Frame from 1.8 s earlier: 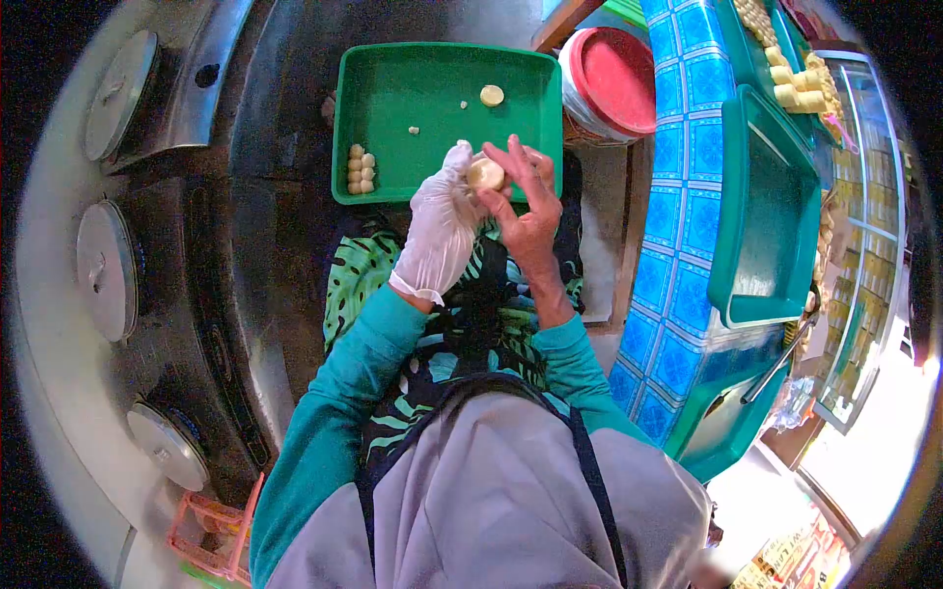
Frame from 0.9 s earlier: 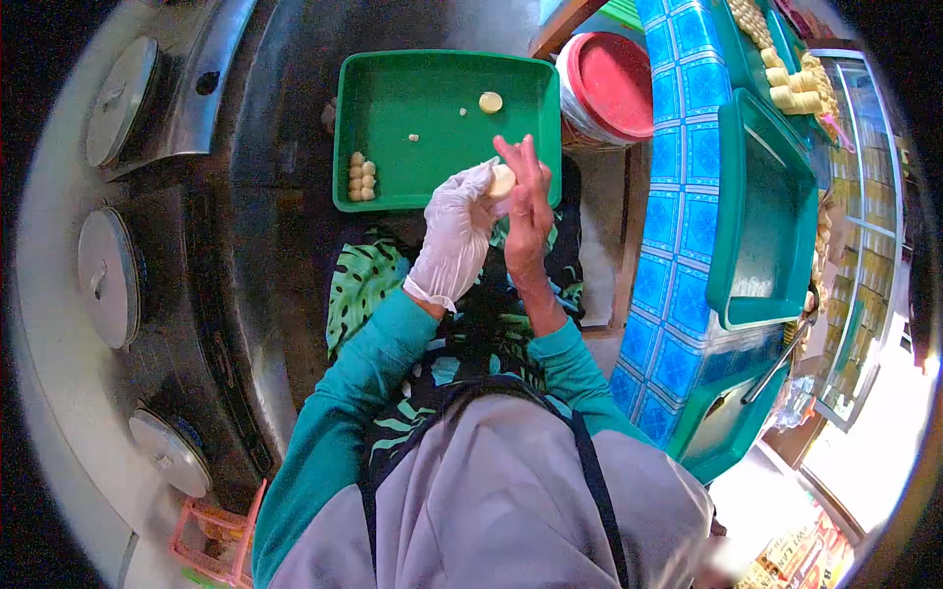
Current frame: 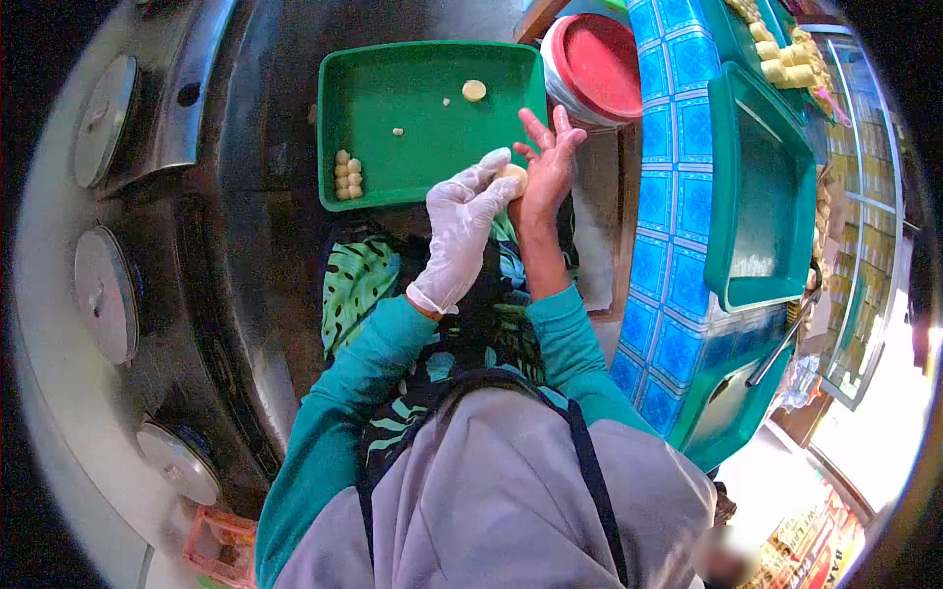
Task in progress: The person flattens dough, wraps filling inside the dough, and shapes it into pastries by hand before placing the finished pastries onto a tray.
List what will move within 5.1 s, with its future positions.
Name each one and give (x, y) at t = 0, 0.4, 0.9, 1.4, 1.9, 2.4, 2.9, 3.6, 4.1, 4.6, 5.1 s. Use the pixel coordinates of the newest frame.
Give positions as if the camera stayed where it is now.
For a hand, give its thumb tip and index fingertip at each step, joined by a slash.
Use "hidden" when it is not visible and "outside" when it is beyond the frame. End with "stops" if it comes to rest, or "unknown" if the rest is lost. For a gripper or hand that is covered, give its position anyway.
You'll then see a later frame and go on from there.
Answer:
round filled pastry: (511, 180) (508, 180) (486, 176) (551, 191) (683, 263) (729, 249) hidden hidden hidden hidden hidden
left hand: (512, 179)/(500, 153) (518, 185)/(508, 163) (478, 164)/(475, 147) (551, 191)/(548, 164) (664, 257)/(668, 196) (559, 195)/(571, 178) (382, 161)/(398, 147) (315, 190)/(329, 175) (309, 203)/(328, 183) (315, 198)/(331, 181) (270, 200)/(286, 178)
right hand: (587, 134)/(561, 106) (579, 129)/(548, 110) (495, 191)/(506, 169) (556, 206)/(564, 181) (699, 280)/(712, 251) (738, 251)/(740, 234) unknown

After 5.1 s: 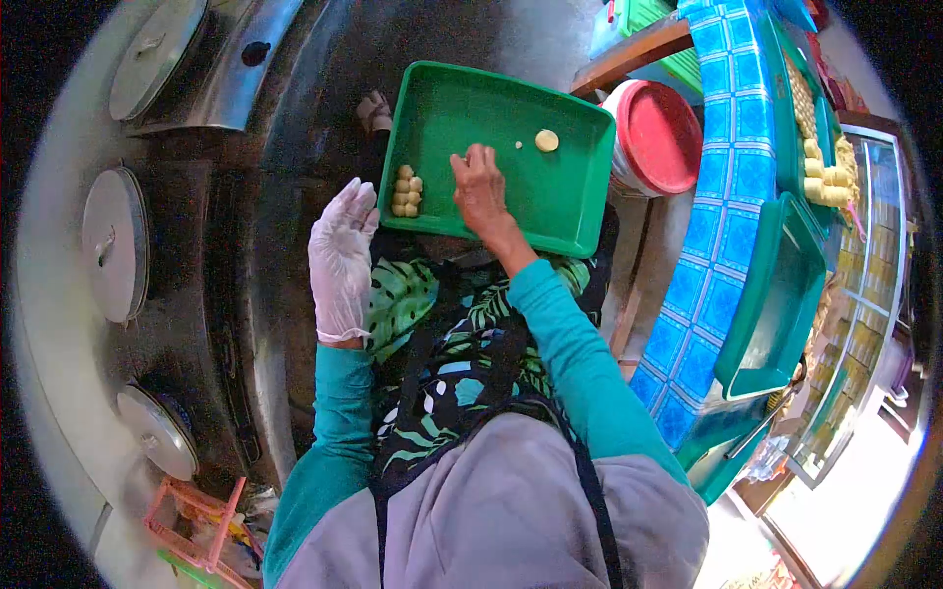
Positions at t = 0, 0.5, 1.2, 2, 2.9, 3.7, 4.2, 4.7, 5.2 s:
yellow filling disc: (547, 140) (547, 140) (547, 140) (547, 140) (547, 140) (547, 140) (547, 140) (542, 140) (510, 155)
small piece of pale dough: (405, 171) (405, 171) (507, 170) (495, 168) (488, 165) (504, 165) (501, 164) stops
left hand: (335, 202)/(354, 182) (324, 207)/(337, 191) (493, 212)/(491, 166) (475, 208)/(485, 186) (464, 210)/(473, 186) (505, 203)/(504, 160) (497, 198)/(498, 155) (516, 201)/(516, 155) (471, 175)/(466, 175)
right hand: (464, 169)/(456, 159) (429, 159)/(427, 155) (514, 181)/(513, 174) (486, 120)/(465, 95) (496, 112)/(482, 82) (541, 180)/(514, 150) (537, 193)/(513, 168) (536, 148)/(546, 121) (507, 162)/(511, 131)

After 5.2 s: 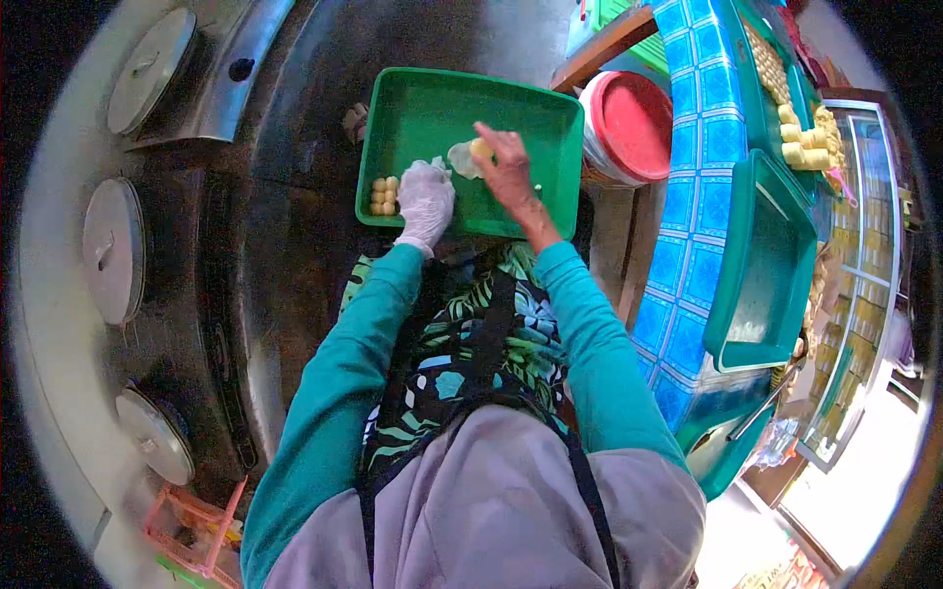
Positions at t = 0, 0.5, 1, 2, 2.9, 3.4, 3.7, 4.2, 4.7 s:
small piece of pale dough: (466, 159) (465, 156) (465, 155) (475, 154) (484, 159) (499, 205) (497, 223) (465, 234) (441, 203)
left hand: (444, 171)/(440, 171) (472, 163)/(460, 170) (461, 149)/(458, 160) (479, 148)/(480, 143) (483, 160)/(477, 149) (501, 194)/(502, 173) (504, 203)/(502, 179) (467, 218)/(477, 208) (424, 190)/(438, 177)
right hand: (476, 155)/(477, 124) (480, 154)/(484, 140) (472, 154)/(474, 144) (487, 150)/(479, 144) (498, 187)/(491, 169) (514, 201)/(510, 186) (510, 219)/(515, 197) (495, 190)/(491, 177) (490, 200)/(485, 192)

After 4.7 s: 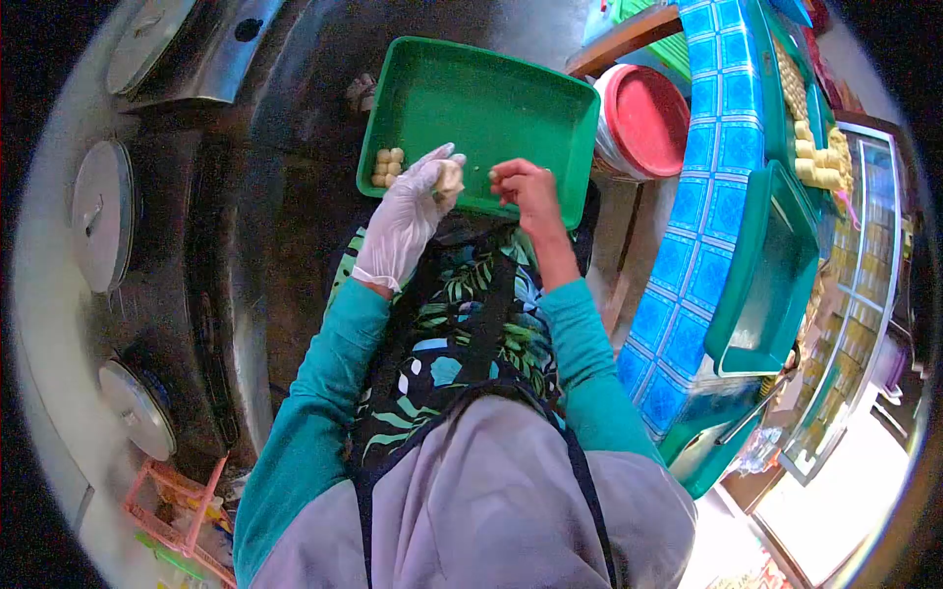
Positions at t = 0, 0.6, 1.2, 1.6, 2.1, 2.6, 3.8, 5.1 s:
small piece of pale dough: (449, 178) (490, 185) (485, 186) (497, 193) (494, 194) (497, 193) (485, 188) (473, 183)
left hand: (432, 164)/(447, 152) (478, 174)/(488, 162) (482, 177)/(487, 168) (489, 176)/(501, 167) (496, 180)/(502, 177) (498, 179)/(504, 171) (500, 194)/(497, 183) (445, 137)/(489, 143)
right hand: (498, 180)/(493, 172) (491, 194)/(493, 170) (489, 193)/(487, 169) (506, 196)/(499, 172) (506, 195)/(509, 173) (507, 198)/(513, 180) (529, 197)/(528, 199) (467, 200)/(471, 177)

